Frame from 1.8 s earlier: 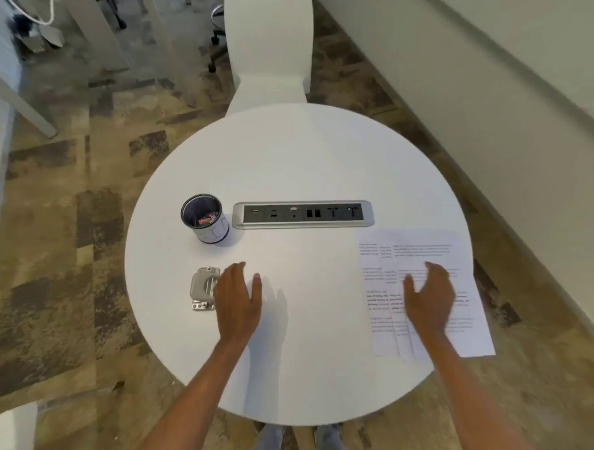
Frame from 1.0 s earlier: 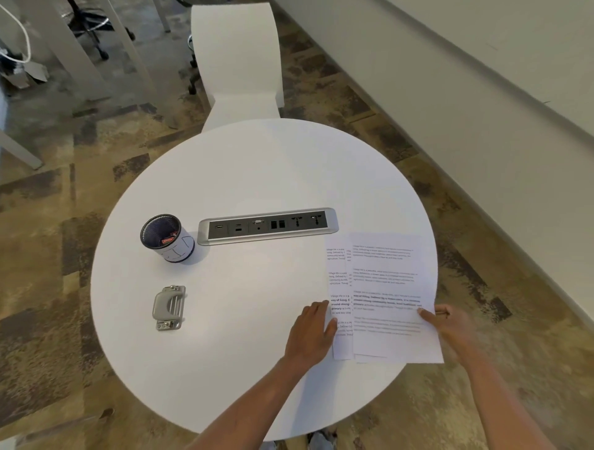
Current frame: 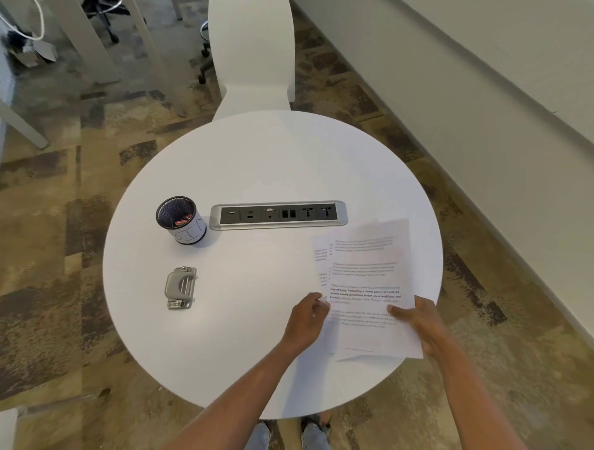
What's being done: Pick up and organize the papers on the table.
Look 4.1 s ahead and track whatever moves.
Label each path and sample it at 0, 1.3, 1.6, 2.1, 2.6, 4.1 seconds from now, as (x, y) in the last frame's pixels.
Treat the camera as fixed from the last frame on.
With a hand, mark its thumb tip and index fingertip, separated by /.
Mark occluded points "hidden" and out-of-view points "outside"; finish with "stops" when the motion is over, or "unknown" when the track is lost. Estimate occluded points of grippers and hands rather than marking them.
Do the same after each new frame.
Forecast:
stack of printed papers: (367, 290) (288, 238) (280, 246) (278, 258) (279, 290) (280, 246)
left hand: (328, 303)/(325, 299) (262, 255)/(264, 242) (255, 264)/(255, 248) (255, 266)/(257, 257) (255, 281)/(257, 277) (254, 252)/(254, 239)
right hand: (385, 312)/(388, 300) (319, 246)/(313, 238) (311, 262)/(305, 253) (307, 274)/(302, 272) (300, 281)/(296, 278) (311, 259)/(306, 255)

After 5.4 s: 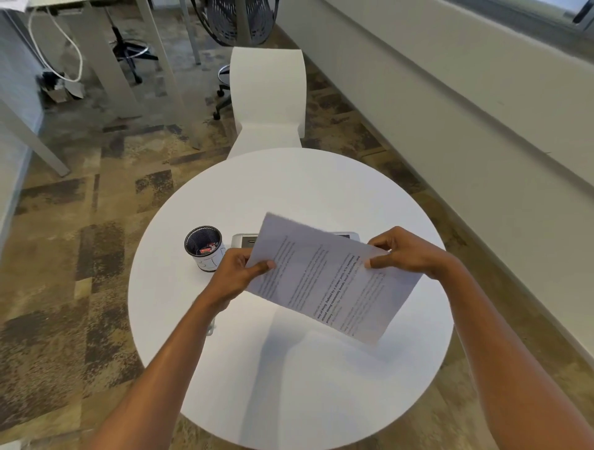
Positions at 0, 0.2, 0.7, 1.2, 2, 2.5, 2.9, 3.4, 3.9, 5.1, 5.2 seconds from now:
stack of printed papers: (327, 280) (315, 272) (311, 274) (309, 283) (324, 264) (326, 273) (309, 256) (317, 267) (313, 262) (317, 251) (313, 253)
left hand: (274, 263)/(278, 258) (260, 266)/(263, 258) (257, 280)/(260, 268) (257, 286)/(257, 274) (257, 254)/(254, 242) (299, 268)/(299, 251) (283, 260)/(286, 252) (280, 266)/(287, 255) (274, 273)/(278, 265) (263, 244)/(265, 244) (259, 247)/(262, 246)
right hand: (365, 262)/(358, 259) (386, 281)/(375, 270) (362, 279)/(359, 265) (361, 291)/(360, 284) (375, 250)/(369, 252) (361, 234)/(352, 238) (355, 280)/(345, 265) (348, 273)/(343, 270) (348, 284)/(343, 279) (382, 274)/(371, 263) (378, 285)/(368, 272)

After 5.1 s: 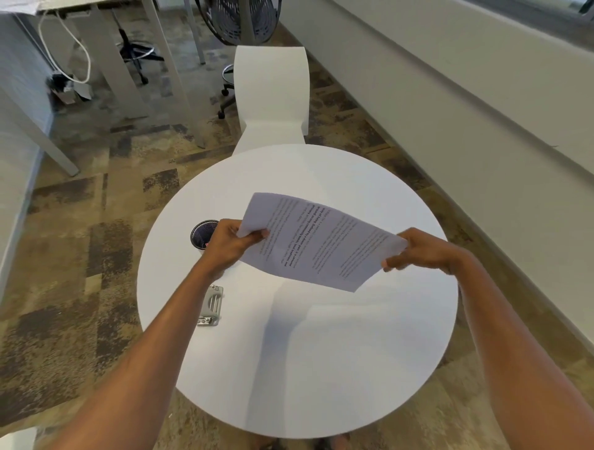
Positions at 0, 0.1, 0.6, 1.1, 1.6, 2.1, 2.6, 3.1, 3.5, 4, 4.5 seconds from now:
stack of printed papers: (318, 241) (314, 243) (315, 262) (315, 269) (312, 270) (332, 264) (322, 256) (323, 250) (320, 258) (325, 262) (322, 254)
left hand: (266, 235)/(268, 234) (262, 238)/(264, 237) (258, 267)/(262, 262) (258, 278)/(259, 274) (264, 273)/(259, 258) (297, 256)/(290, 228) (294, 243)/(300, 239) (287, 252)/(292, 245) (286, 263)/(288, 254) (280, 258)/(286, 253) (279, 251)/(283, 247)
right hand: (382, 264)/(371, 253) (379, 275)/(369, 262) (367, 270)/(364, 265) (363, 287)/(361, 272) (364, 279)/(361, 275) (367, 232)/(360, 234) (370, 256)/(362, 243) (353, 257)/(349, 249) (352, 270)/(348, 262) (357, 257)/(352, 260) (358, 252)/(360, 255)

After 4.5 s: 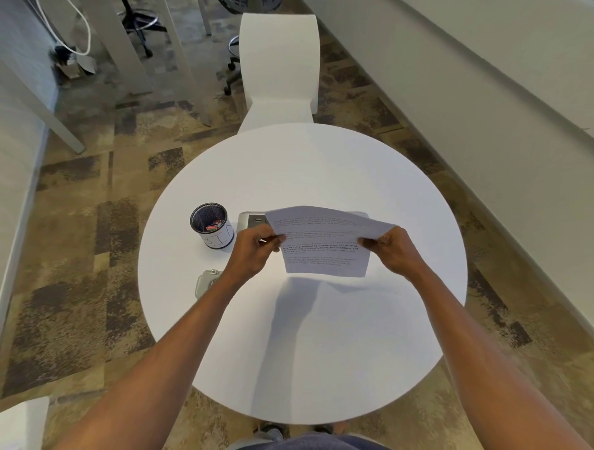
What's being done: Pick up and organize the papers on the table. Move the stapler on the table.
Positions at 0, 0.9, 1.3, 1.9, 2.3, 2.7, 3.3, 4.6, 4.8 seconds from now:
stack of printed papers: (325, 242) (319, 232) (320, 257) (317, 290) (325, 299) (326, 304) (323, 301) (315, 298) (316, 299)
gray metal hole punch: (206, 282) (206, 282) (206, 282) (195, 292) (241, 291) (264, 292) (271, 292) stops
left hand: (280, 238)/(285, 233) (274, 242)/(279, 241) (204, 265)/(207, 265) (210, 285)/(211, 287) (249, 287)/(252, 287) (267, 288)/(268, 288) (272, 288)/(269, 286) (272, 289)/(245, 290) (271, 288)/(246, 289)
right hand: (363, 241)/(366, 243) (351, 249)/(344, 246) (343, 269)/(340, 271) (341, 301)/(338, 300) (348, 310)/(344, 308) (350, 315)/(348, 315) (346, 312)/(346, 315) (338, 308)/(339, 312) (338, 309)/(341, 315)

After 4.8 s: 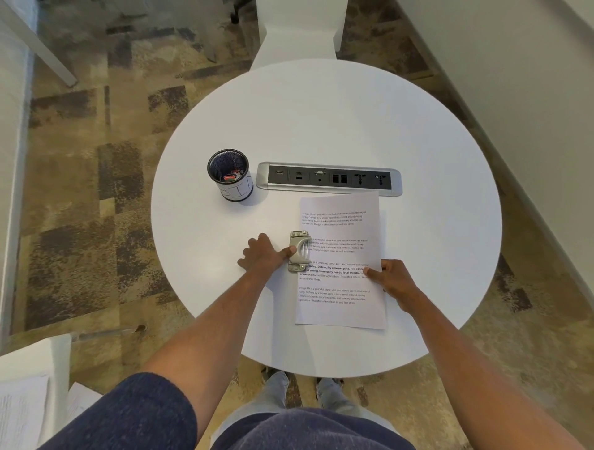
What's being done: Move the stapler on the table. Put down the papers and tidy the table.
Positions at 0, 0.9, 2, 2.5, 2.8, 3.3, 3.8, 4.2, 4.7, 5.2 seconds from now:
stack of printed papers: (341, 260) (343, 261) (343, 262) (348, 253) (378, 224) (410, 197) (404, 219) (404, 216) (433, 246) (431, 198)
gray metal hole punch: (298, 251) (292, 249) (218, 247) stops
left hand: (295, 247)/(267, 246) (288, 248)/(287, 248) (213, 240)/(214, 238) (215, 237)/(213, 241) (246, 210)/(249, 214) (362, 213)/(364, 206) (366, 223)/(366, 215) (362, 216)/(363, 210) (398, 239)/(390, 235) (390, 204)/(391, 197)
right hand: (364, 272)/(366, 277) (365, 273)/(363, 277) (365, 274)/(362, 276) (370, 268)/(367, 268) (401, 247)/(394, 243) (437, 232)/(433, 221) (438, 245)/(434, 232) (444, 236)/(437, 231) (476, 262)/(475, 261) (463, 232)/(464, 215)

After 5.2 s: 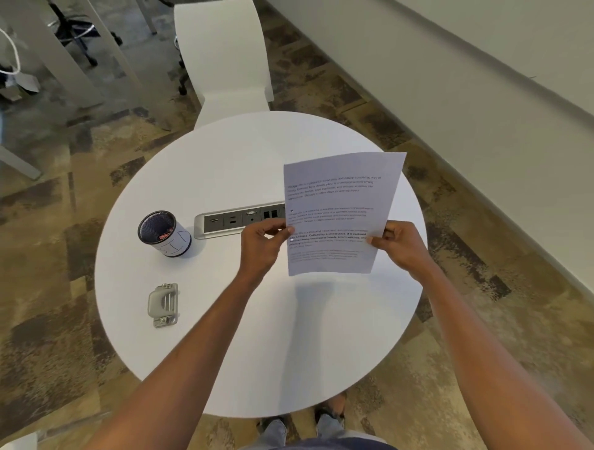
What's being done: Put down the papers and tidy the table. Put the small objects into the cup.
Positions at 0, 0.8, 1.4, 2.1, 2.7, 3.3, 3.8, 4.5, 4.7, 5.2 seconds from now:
stack of printed papers: (338, 215) (347, 273) (352, 278) (361, 274) stops
left hand: (293, 230)/(292, 224) (311, 278)/(308, 279) (310, 282)/(315, 282) (317, 280)/(324, 279) (234, 291)/(238, 289) (235, 309)/(241, 307) (236, 303)/(240, 309) (236, 305)/(231, 311) (227, 302)/(225, 307) (235, 304)/(238, 308)
right hand: (368, 240)/(364, 225) (383, 279)/(384, 283) (385, 282)/(386, 286) (400, 273)/(404, 281) (306, 282)/(307, 280) (251, 309)/(255, 313) (250, 306)/(250, 316) (252, 305)/(255, 311) (262, 296)/(261, 303) (264, 301)/(264, 308)

